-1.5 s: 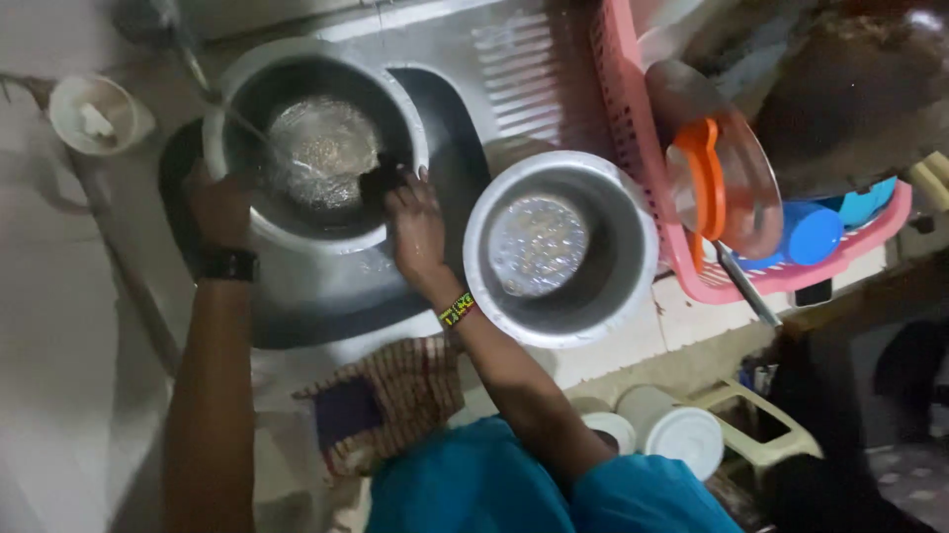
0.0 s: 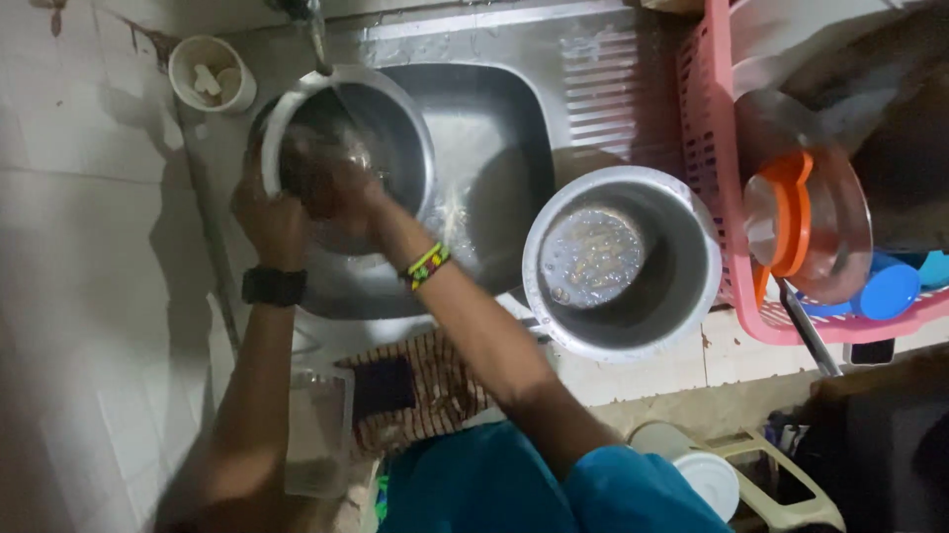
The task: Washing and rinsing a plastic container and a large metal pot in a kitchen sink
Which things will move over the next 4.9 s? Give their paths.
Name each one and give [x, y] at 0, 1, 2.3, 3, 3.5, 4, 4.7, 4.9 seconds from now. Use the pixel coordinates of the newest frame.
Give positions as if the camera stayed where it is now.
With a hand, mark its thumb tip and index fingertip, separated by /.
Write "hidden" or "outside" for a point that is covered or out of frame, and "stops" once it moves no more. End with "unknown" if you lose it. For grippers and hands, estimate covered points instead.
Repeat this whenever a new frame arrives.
large metal pot with brown base: [347, 160] [336, 194] [388, 217] [930, 100] outside outside outside outside
orange plastic strainer: [780, 216] [780, 216] [780, 216] [780, 216] [780, 216] [780, 216] [780, 216] [723, 235]
left hand: [272, 181]/[285, 178] [266, 222]/[262, 166] [347, 315]/[404, 309] [422, 280]/[396, 231] [390, 292]/[364, 259] [425, 281]/[409, 238] [664, 290]/[641, 222] [722, 289]/[681, 202]
right hand: [317, 152]/[287, 162] [369, 161]/[388, 139] [509, 236]/[501, 239] outside outside outside outside outside

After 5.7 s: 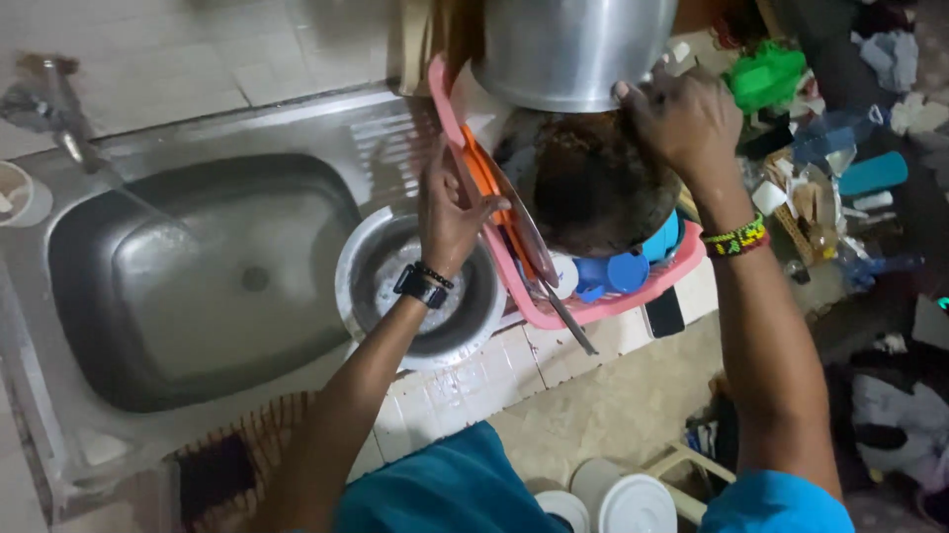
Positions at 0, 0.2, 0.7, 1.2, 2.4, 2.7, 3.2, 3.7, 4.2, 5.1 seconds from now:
large metal pot with brown base: [575, 47] [580, 50] [589, 68] stops
smaller rimmed metal pot: [418, 287] [418, 287] [418, 287] [418, 287] [418, 287] [418, 287] [429, 280] [430, 272] [248, 248] [212, 248]
orange plastic strainer: [485, 178] [479, 185] [478, 201] hidden [495, 204] [511, 227] stops
left hand: [511, 202]/[441, 137] [497, 218]/[443, 157] [447, 248]/[429, 214] [365, 266]/[347, 249] [329, 315]/[315, 295] [331, 322]/[313, 290] [193, 270]/[195, 257] [261, 295]/[252, 286] [162, 255]/[137, 232] [155, 272]/[102, 260]
right hand: [625, 87]/[655, 93] [636, 81]/[665, 84] [587, 160]/[605, 133] [460, 188]/[454, 177] [490, 260]/[473, 252] [461, 343]/[457, 301] [466, 336]/[528, 314] [454, 338]/[450, 341] [316, 258]/[327, 260] [262, 244]/[274, 188]

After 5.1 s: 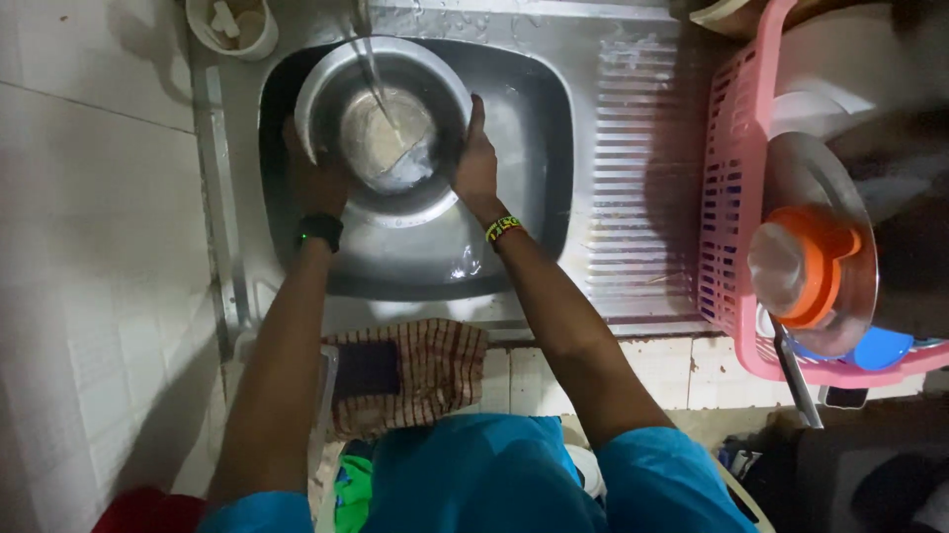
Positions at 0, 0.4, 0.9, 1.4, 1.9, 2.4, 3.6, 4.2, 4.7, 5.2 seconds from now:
left hand: [333, 144]/[290, 115] [329, 147]/[292, 120] [331, 151]/[291, 123] [324, 150]/[291, 123] [322, 133]/[294, 96] [324, 123]/[309, 65] [342, 152]/[351, 85] [350, 138]/[332, 106] [330, 133]/[306, 95] [318, 132]/[313, 108]
right hand: [445, 151]/[481, 92] [455, 136]/[478, 86] [453, 127]/[476, 88] [452, 129]/[472, 87] [452, 124]/[469, 82] [421, 149]/[416, 137] [411, 114]/[393, 90] [364, 118]/[349, 114] [376, 145]/[368, 128] [333, 191]/[339, 186]

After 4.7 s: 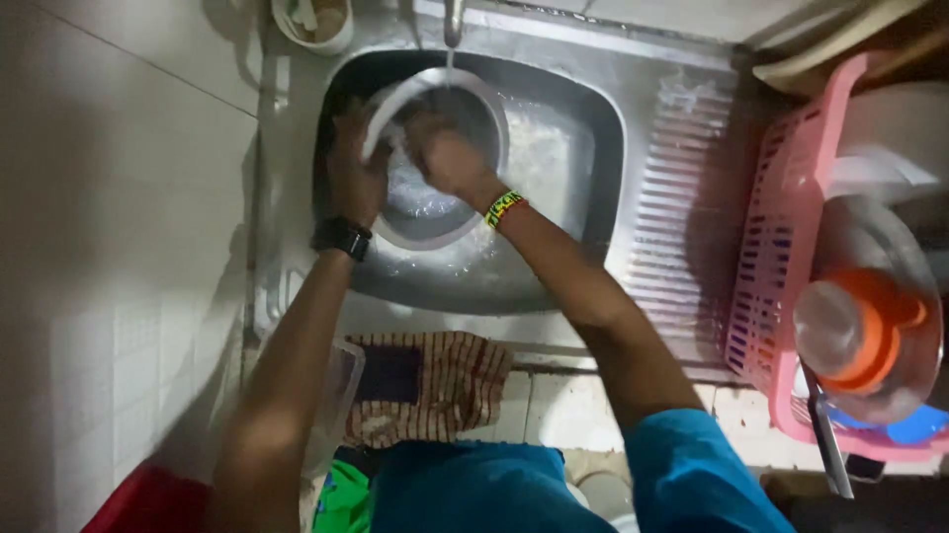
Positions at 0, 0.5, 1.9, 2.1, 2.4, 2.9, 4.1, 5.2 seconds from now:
smaller rimmed metal pot: [433, 158] [435, 140] [464, 176] [464, 176] [464, 176] [464, 176] [459, 174] [497, 172]
left hand: [383, 136]/[367, 97] [371, 134]/[370, 110] [425, 148]/[410, 136] [432, 158]/[425, 146] [425, 120]/[456, 117] [432, 52]/[423, 70] [390, 143]/[386, 157] [442, 176]/[433, 179]
right hand: [420, 154]/[414, 136] [375, 192]/[380, 188] [468, 163]/[470, 167] [457, 144]/[443, 131] [429, 100]/[452, 102] [446, 91]/[444, 54] [518, 195]/[537, 167] [434, 245]/[445, 250]

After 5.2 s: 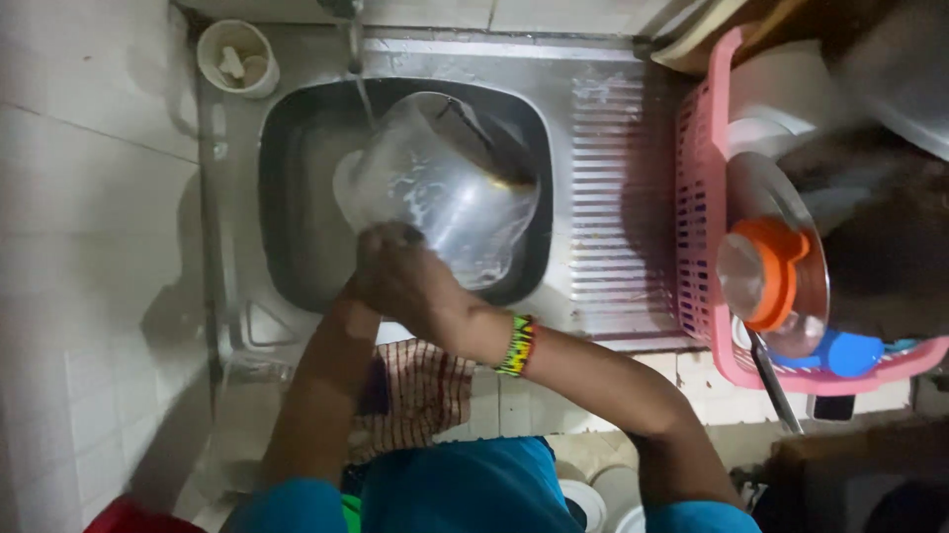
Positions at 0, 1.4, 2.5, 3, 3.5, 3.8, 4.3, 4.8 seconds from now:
smaller rimmed metal pot: [442, 190] [370, 163] [355, 163] [346, 189] [362, 180] [386, 199] [346, 184] [377, 182]
left hand: [400, 203]/[392, 207] [302, 164]/[303, 148] [293, 175]/[281, 149] [288, 199]/[259, 164] [294, 200]/[286, 187] [295, 185]/[296, 177] [286, 183]/[279, 184] [325, 187]/[296, 167]
right hand: [382, 265]/[394, 268] [386, 231]/[390, 226] [371, 263]/[373, 267] [394, 147]/[389, 128] [342, 200]/[330, 212] [299, 192]/[295, 157] [370, 263]/[376, 266] [365, 163]/[340, 143]

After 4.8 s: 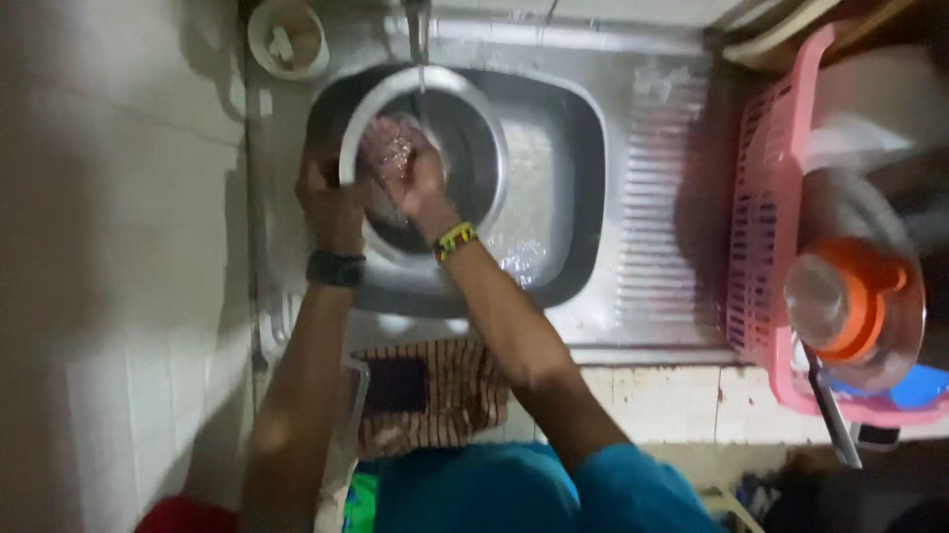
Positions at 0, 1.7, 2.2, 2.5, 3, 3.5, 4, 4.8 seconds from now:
smaller rimmed metal pot: [423, 166] [419, 172] [422, 178] [434, 174] [436, 192] [471, 138] [461, 118] [395, 100]
left hand: [367, 167]/[340, 144] [372, 171]/[363, 162] [378, 168]/[363, 156] [392, 161]/[363, 148] [374, 197]/[330, 178] [408, 155]/[415, 169] [380, 165]/[408, 160] [345, 163]/[345, 167]
right hand: [409, 145]/[384, 122] [441, 177]/[447, 179] [380, 188]/[373, 171] [508, 158]/[524, 128] [508, 220]/[503, 196] [542, 206]/[528, 130] [528, 169]/[505, 106] [463, 83]/[449, 30]

